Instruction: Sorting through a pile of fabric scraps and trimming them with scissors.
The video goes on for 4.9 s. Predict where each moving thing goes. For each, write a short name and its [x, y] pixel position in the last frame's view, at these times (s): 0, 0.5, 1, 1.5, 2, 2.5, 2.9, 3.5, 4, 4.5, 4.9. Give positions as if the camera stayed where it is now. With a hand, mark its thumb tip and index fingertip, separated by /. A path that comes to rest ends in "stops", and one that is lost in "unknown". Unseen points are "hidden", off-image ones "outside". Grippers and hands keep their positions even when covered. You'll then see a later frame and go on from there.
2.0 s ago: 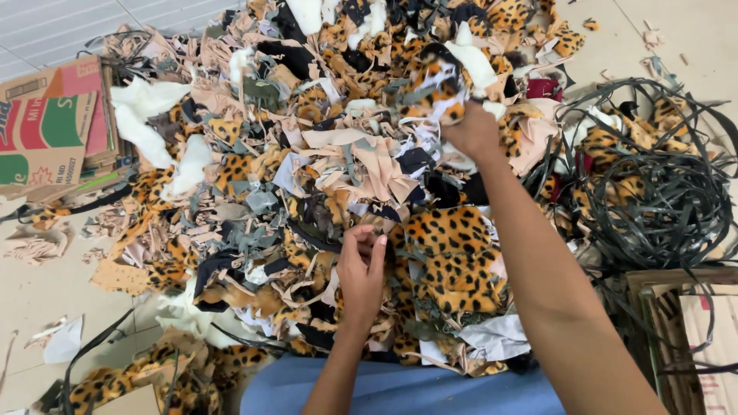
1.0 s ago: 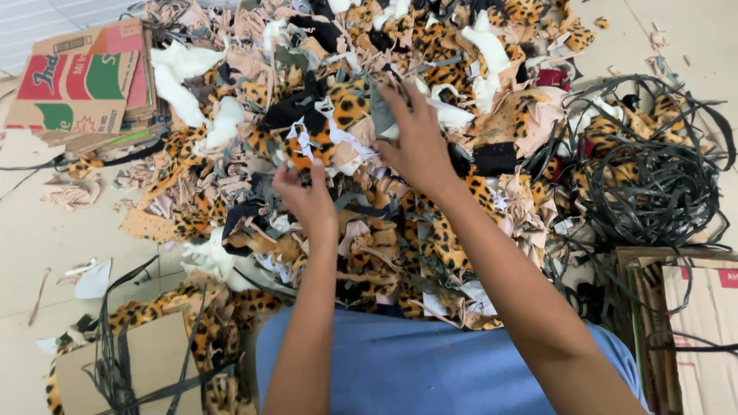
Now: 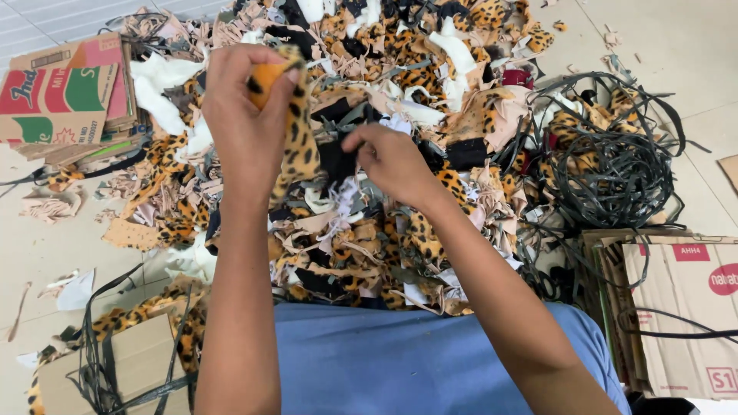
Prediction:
large leopard-print fabric piece: [289, 121] [320, 145] [398, 194] [472, 274] [466, 277] [465, 278] [460, 278] [459, 279] [464, 281] stops
bunch of black and mixed fabric scraps: [339, 164] [350, 181] stops
left hand: [291, 71]/[281, 65] [279, 121]/[272, 131] [357, 188]/[352, 170] [441, 275]/[445, 255] [442, 284]/[442, 258] [441, 280]/[439, 256] [427, 266]/[414, 261] [426, 264]/[418, 268] [437, 298]/[410, 294] [426, 305]/[413, 295] [436, 308]/[414, 283]
right hand: [365, 153]/[344, 153] [340, 177]/[337, 154] [429, 185]/[427, 167] [491, 267]/[502, 257] [495, 268]/[505, 262] [497, 261]/[502, 254] [495, 261]/[502, 254] [492, 265]/[502, 254] [506, 301]/[535, 277] [510, 311]/[517, 299] [510, 297]/[517, 285]

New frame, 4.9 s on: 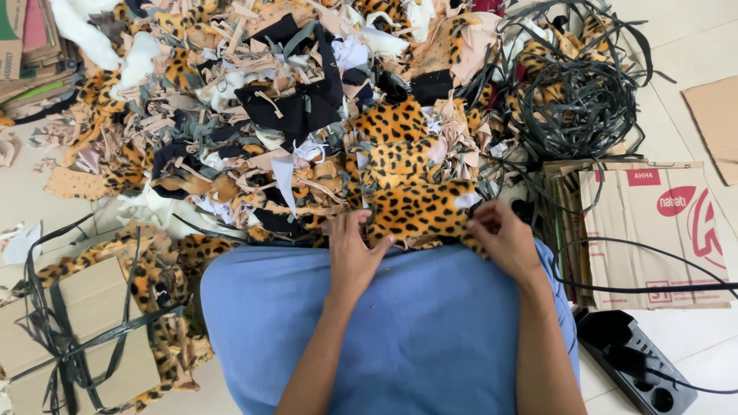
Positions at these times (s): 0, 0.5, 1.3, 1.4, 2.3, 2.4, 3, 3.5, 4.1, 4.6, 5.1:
large leopard-print fabric piece: [422, 211] [426, 212] [437, 219] [441, 223] [435, 205] [434, 200] [423, 204] [437, 205] [443, 215] stops
black-handled scissors: hidden hidden [514, 203] [506, 204] [479, 230] [466, 237] [460, 257] [470, 253] [472, 256] stops
left hand: [392, 237]/[370, 214] [450, 238]/[456, 223] [436, 218]/[431, 205] [436, 218]/[434, 211] [438, 195]/[421, 196] [437, 200]/[429, 195] [440, 212]/[430, 178] [456, 221]/[444, 190] [459, 223]/[445, 193] [466, 232]/[454, 207] [462, 226]/[449, 197]
right hand: [467, 226]/[475, 215] [490, 222]/[502, 215] [497, 211]/[503, 201] [492, 211]/[499, 199] [468, 253]/[473, 215] [457, 255]/[460, 220] [456, 302]/[437, 257] [456, 274]/[447, 254] [453, 275]/[453, 262] [453, 279]/[448, 267] [450, 279]/[447, 265]

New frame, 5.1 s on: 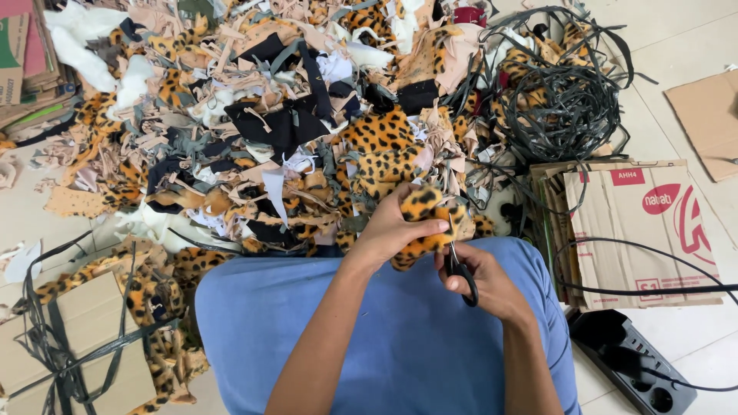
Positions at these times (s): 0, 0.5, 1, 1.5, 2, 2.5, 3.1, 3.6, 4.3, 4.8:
large leopard-print fabric piece: [426, 221] [422, 225] [421, 228] [422, 233] [406, 197] [352, 203] [355, 237] [248, 228] [377, 236] [358, 226]
black-handled scissors: [457, 263] [460, 262] [460, 258] [465, 254] [510, 180] [502, 191] [496, 193] [495, 194] hidden hidden
pale lavender fabric scrap: hidden hidden [415, 182] [410, 188] [401, 241] [409, 216] [416, 210] [280, 189] [225, 207] [225, 207]
left hand: [447, 229]/[434, 202] [449, 232]/[439, 203] [448, 234]/[445, 205] [459, 243]/[459, 213] [425, 178]/[424, 151] [348, 177]/[352, 151] [417, 233]/[395, 219] [266, 213]/[249, 203] [381, 216]/[388, 196] [369, 220]/[362, 191]
right hand: [438, 282]/[436, 268] [442, 286]/[447, 270] [442, 280]/[449, 268] [448, 278]/[453, 267] [495, 192]/[521, 182] [487, 200]/[509, 188] [486, 204]/[506, 195] [489, 201]/[500, 200] [454, 181]/[454, 168] [343, 187]/[346, 134]

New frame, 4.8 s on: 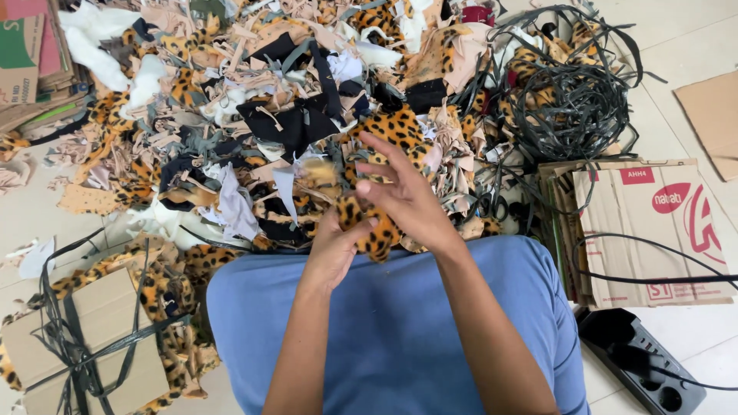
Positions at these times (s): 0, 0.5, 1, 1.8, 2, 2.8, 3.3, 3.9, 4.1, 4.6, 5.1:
large leopard-print fabric piece: [369, 227] [399, 223] [424, 238] [418, 219] [416, 220] [409, 217] [409, 217] [375, 225] stops
left hand: [380, 221]/[373, 193] [367, 219]/[358, 197] [391, 233]/[389, 217] [381, 219]/[380, 213] [383, 215]/[378, 209] [375, 186]/[365, 190] [388, 194]/[385, 176] [320, 141]/[307, 122] [302, 117]/[289, 99] [278, 85]/[294, 79] [245, 132]/[277, 130]
right hand: [356, 188]/[360, 136] [415, 230]/[422, 225] [440, 236]/[442, 209] [454, 198]/[466, 174] [452, 197]/[463, 177] [436, 198]/[442, 189] [433, 191]/[428, 178] [373, 132]/[366, 118] [320, 61]/[311, 41] [299, 41]/[297, 38] [312, 150]/[310, 150]

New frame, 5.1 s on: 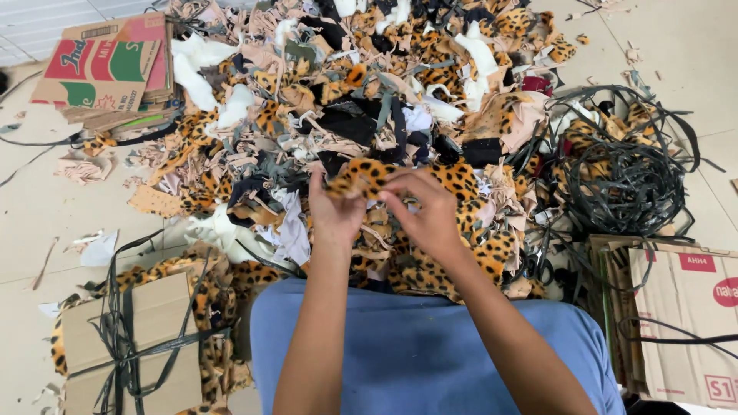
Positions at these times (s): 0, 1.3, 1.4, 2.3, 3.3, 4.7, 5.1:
narrow leopard-print fabric piece: [361, 179] [506, 204] [504, 193] [493, 185] [488, 189] [497, 194] [497, 194]
left hand: [317, 163]/[343, 164] [501, 237]/[483, 216] [499, 218]/[479, 198] [500, 218]/[490, 204] [475, 211]/[474, 188] [489, 173]/[478, 162] [492, 196]/[487, 182]
right hand: [384, 190]/[382, 190] [503, 209]/[508, 197] [504, 189]/[503, 175] [497, 178]/[502, 159] [484, 186]/[485, 181] [506, 224]/[502, 216] [521, 223]/[521, 222]

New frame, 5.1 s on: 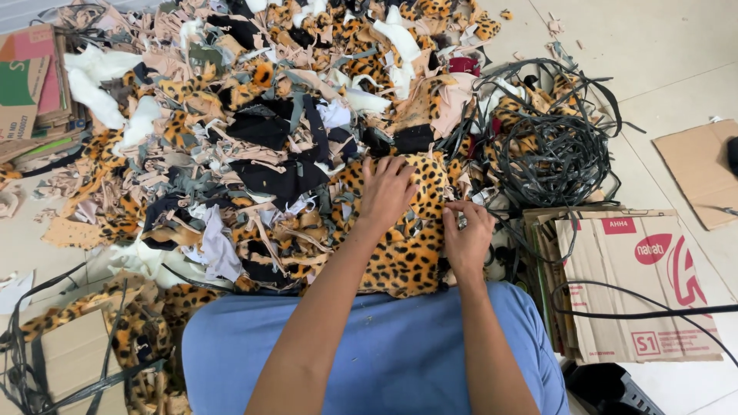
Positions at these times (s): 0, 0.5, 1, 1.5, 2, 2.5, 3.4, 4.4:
small leopard-print scrap: hidden hidden hidden hidden [309, 225] [309, 225] [274, 234] [327, 241]
left hand: [418, 185]/[412, 171] [412, 203]/[407, 190] [408, 245]/[402, 249] [385, 239]/[385, 238] [420, 290]/[416, 282] [417, 283]/[409, 279] [240, 234]/[240, 223] [319, 237]/[330, 231]
right hand: [448, 209]/[448, 208] [441, 213]/[451, 207] [439, 227]/[444, 223] [440, 235]/[422, 232] [442, 225]/[443, 226] [434, 228]/[438, 225] [289, 230]/[277, 215] [329, 214]/[321, 217]

